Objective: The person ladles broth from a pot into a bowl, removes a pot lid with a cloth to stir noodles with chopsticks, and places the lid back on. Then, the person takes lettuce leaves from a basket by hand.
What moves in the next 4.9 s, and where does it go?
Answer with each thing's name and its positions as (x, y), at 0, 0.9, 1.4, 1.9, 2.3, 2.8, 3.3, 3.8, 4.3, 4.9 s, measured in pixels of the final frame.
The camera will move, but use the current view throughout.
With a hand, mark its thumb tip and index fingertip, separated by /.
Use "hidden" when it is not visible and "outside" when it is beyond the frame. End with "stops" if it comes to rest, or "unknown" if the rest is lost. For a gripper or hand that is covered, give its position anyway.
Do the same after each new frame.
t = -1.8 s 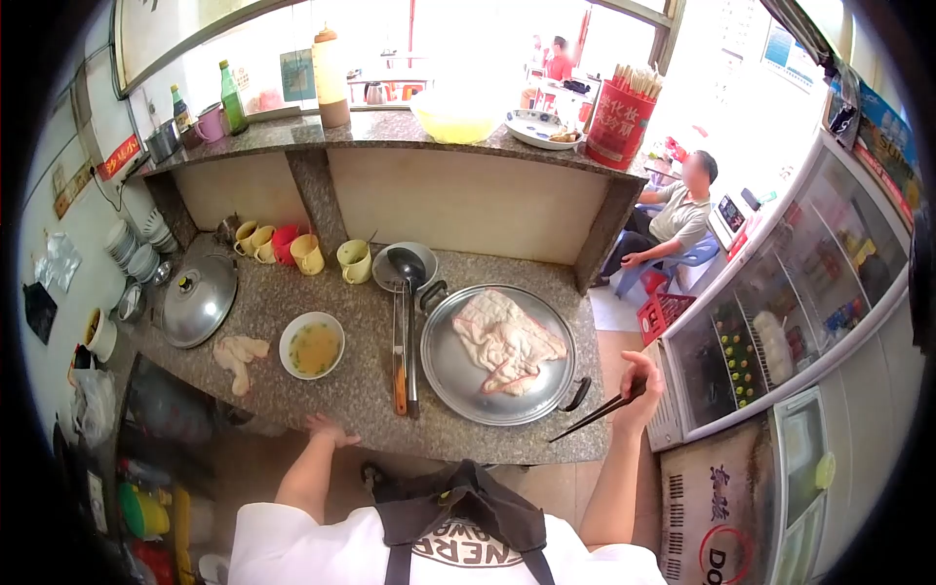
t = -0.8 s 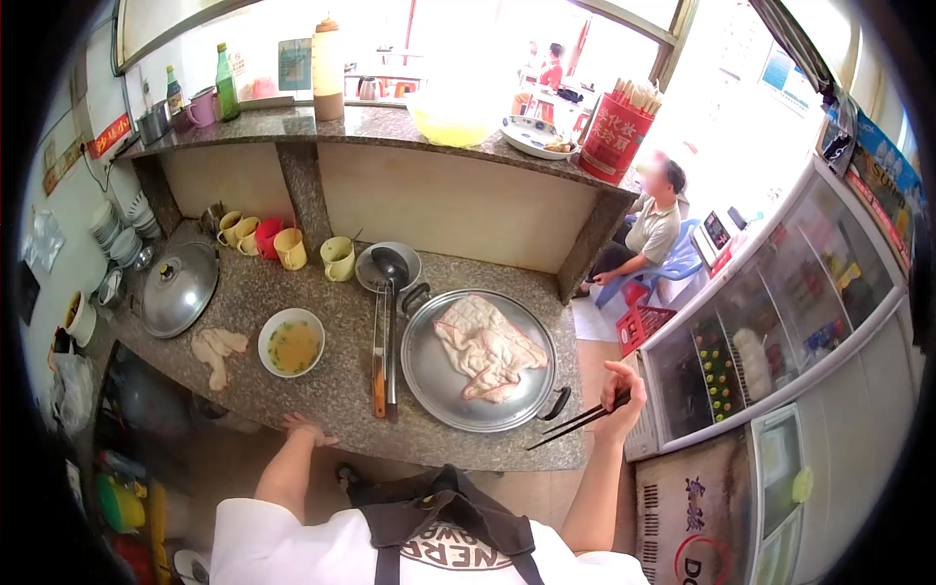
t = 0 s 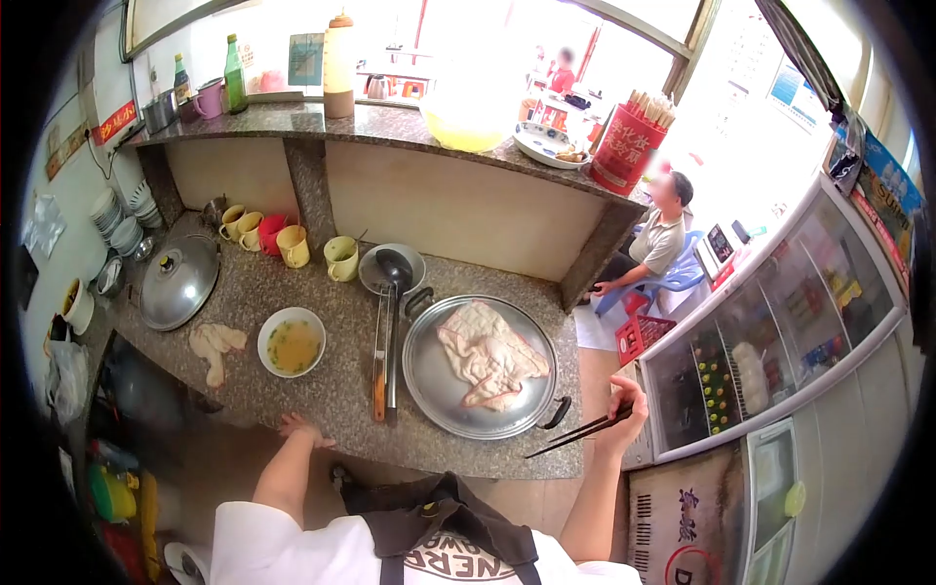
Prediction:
long dark chopsticks: (579, 433) (569, 431) (572, 433) (580, 438) (582, 440) (584, 441) (586, 443) (590, 444) stops
right hand: (645, 395)/(614, 381) (637, 388)/(608, 377) (642, 393)/(613, 380) (650, 398)/(620, 385) (652, 403)/(622, 388) (650, 405)/(619, 391) (649, 408)/(616, 395) stops

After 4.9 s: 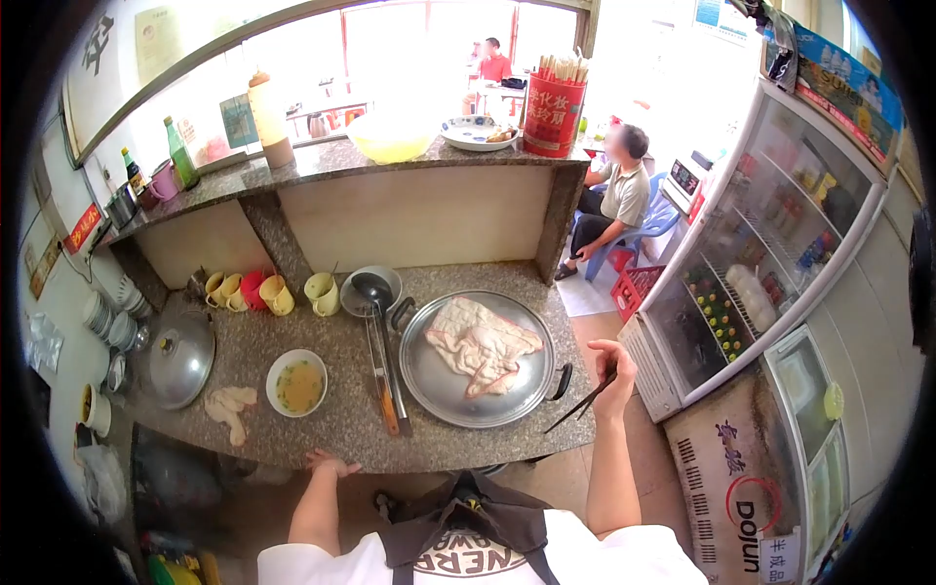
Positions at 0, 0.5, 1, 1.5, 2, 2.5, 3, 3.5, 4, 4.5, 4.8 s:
long dark chopsticks: (582, 404) (582, 402) (580, 402) (581, 400) (581, 399) (581, 398) (581, 397) (580, 399) (578, 400) (576, 404) (557, 411)
right hand: (628, 351)/(593, 347) (632, 352)/(597, 346) (632, 348)/(598, 342) (634, 345)/(601, 340) (635, 346)/(603, 340) (635, 345)/(602, 340) (635, 345)/(602, 339) (635, 347)/(601, 341) (633, 348)/(599, 343) (632, 351)/(595, 349) (616, 361)/(577, 361)

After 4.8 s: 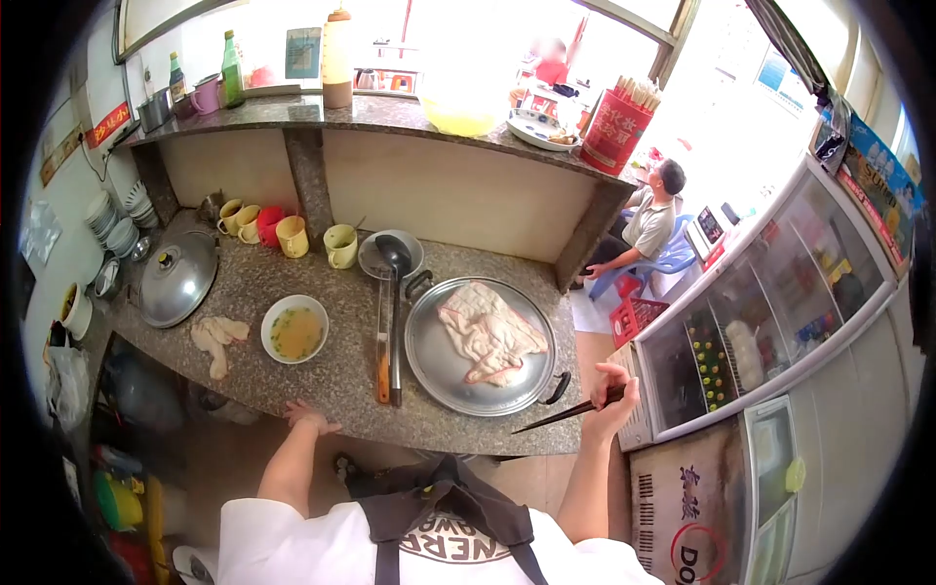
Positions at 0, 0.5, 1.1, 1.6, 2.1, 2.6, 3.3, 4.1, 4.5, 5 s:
long dark chopsticks: (570, 412) (518, 410) (449, 411) (436, 414) (429, 400) (426, 401) (431, 404) (419, 395) stops
left hand: (340, 429)/(302, 400) (341, 429)/(300, 400) (296, 420)/(284, 403) (247, 397)/(218, 375) (249, 399)/(219, 374) (251, 401)/(228, 382) (251, 401)/(228, 383) (249, 398)/(225, 381) stops
right hand: (636, 377)/(599, 369) (595, 371)/(551, 369) (541, 384)/(500, 369) (530, 389)/(491, 369) (519, 373)/(483, 361) (508, 371)/(471, 359) (501, 373)/(475, 353) (477, 355)/(455, 341) (479, 360)/(454, 343) (474, 354)/(449, 342)

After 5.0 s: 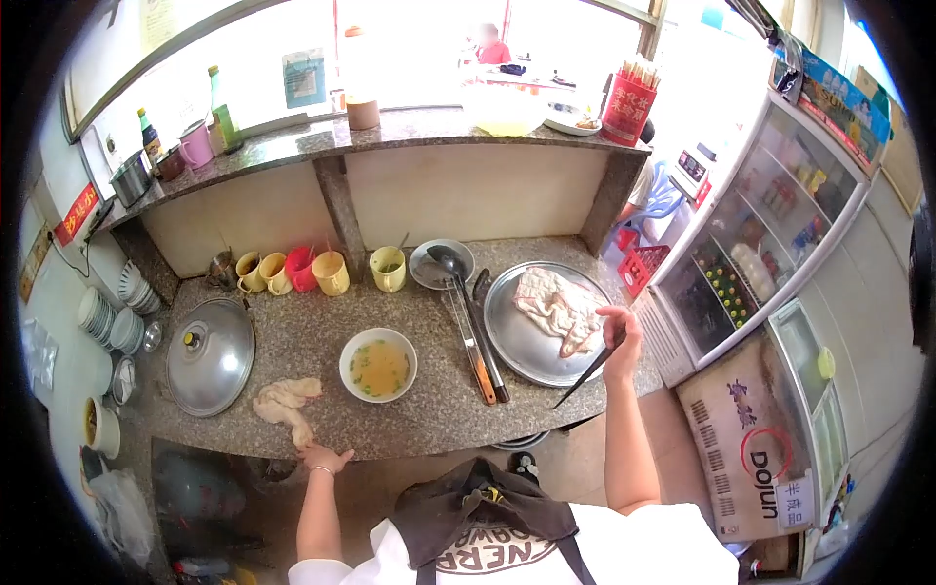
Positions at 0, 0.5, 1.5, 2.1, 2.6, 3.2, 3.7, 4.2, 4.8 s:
long dark chopsticks: (591, 369) (592, 368) (594, 369) (594, 370) (592, 369) (595, 370) (594, 371) (601, 374) (611, 383)
right hand: (633, 315)/(600, 315) (637, 312)/(605, 310) (639, 313)/(603, 316) (635, 314)/(599, 318) (632, 311)/(598, 315) (638, 312)/(603, 315) (636, 314)/(601, 317) (644, 323)/(608, 323) (666, 342)/(623, 338)

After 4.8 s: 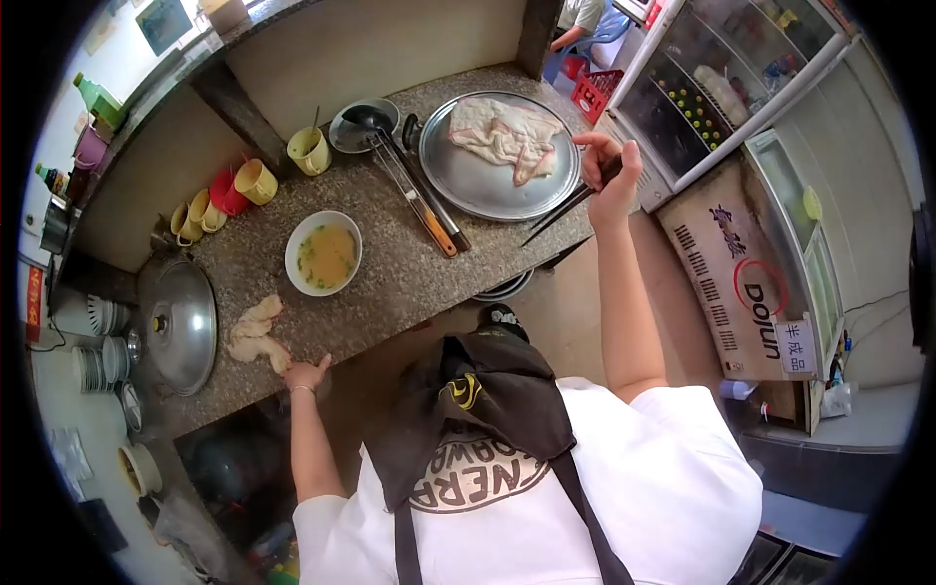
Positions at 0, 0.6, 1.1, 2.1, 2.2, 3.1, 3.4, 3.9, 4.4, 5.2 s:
long dark chopsticks: (572, 202) (578, 204) (584, 202) (515, 226) (517, 226) (590, 203) (598, 204) (598, 204) (600, 206) (648, 223)
left hand: (329, 358)/(303, 368) (327, 355)/(301, 368) (328, 357)/(304, 360) (329, 359)/(289, 364) (329, 359)/(291, 364) (329, 358)/(296, 366) (329, 359)/(297, 365) (329, 358)/(298, 368) (329, 359)/(295, 364) (399, 288)/(387, 277)
right hand: (633, 141)/(575, 143) (635, 146)/(580, 148) (627, 151)/(579, 154) (582, 157)/(529, 171) (586, 157)/(532, 170) (654, 154)/(609, 155) (658, 152)/(620, 156) (676, 162)/(619, 156) (671, 155)/(628, 153) (694, 210)/(683, 220)

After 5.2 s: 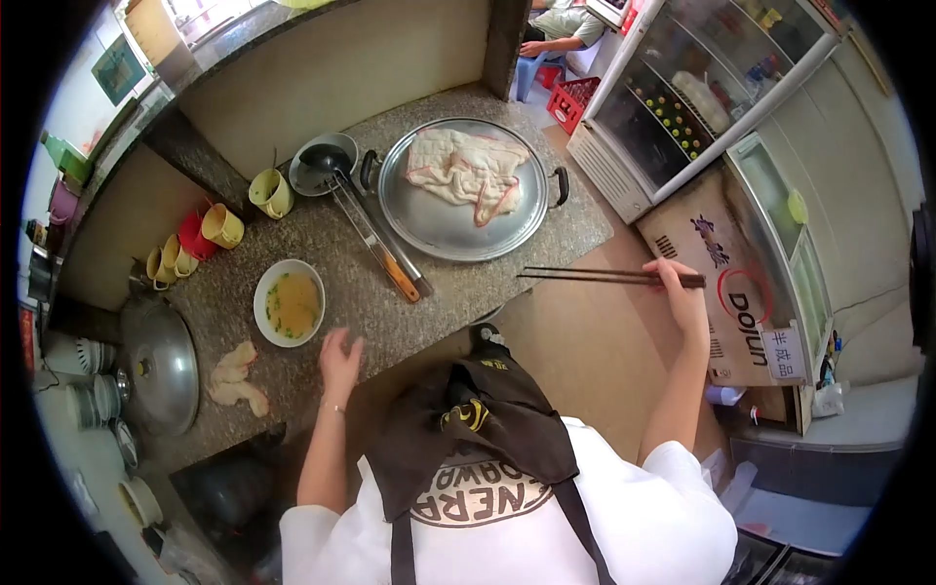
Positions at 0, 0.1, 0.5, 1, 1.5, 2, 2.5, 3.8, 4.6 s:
long dark chopsticks: (611, 276) (613, 273) (627, 252) (660, 194) (552, 206) (516, 191) (482, 184) (538, 211) (538, 193)
large flat steel pot lid: (464, 190) (464, 190) (464, 188) (447, 157) (294, 235) (246, 307) (255, 306) (263, 306) (262, 328)
white cloth with pink trim: (468, 171) (468, 171) (473, 169) (455, 127) (278, 206) (223, 285) (233, 285) (242, 284) (238, 308)
pale noodles: hidden hidden hidden hidden (468, 183) (468, 183) (459, 197) (454, 210) (466, 207)
left hand: (361, 342)/(348, 330) (386, 290)/(374, 274) (477, 170)/(468, 150) (460, 113)/(442, 97) (270, 202)/(247, 187) (211, 291)/(190, 284) (222, 290)/(202, 278) (231, 292)/(212, 283) (229, 317)/(209, 307)
right hand: (663, 261)/(650, 271) (665, 258)/(653, 268) (675, 242)/(664, 251) (701, 186)/(689, 192) (568, 190)/(560, 200) (552, 183)/(541, 191) (484, 191)/(482, 188) (573, 212)/(561, 214) (540, 189)/(538, 188)

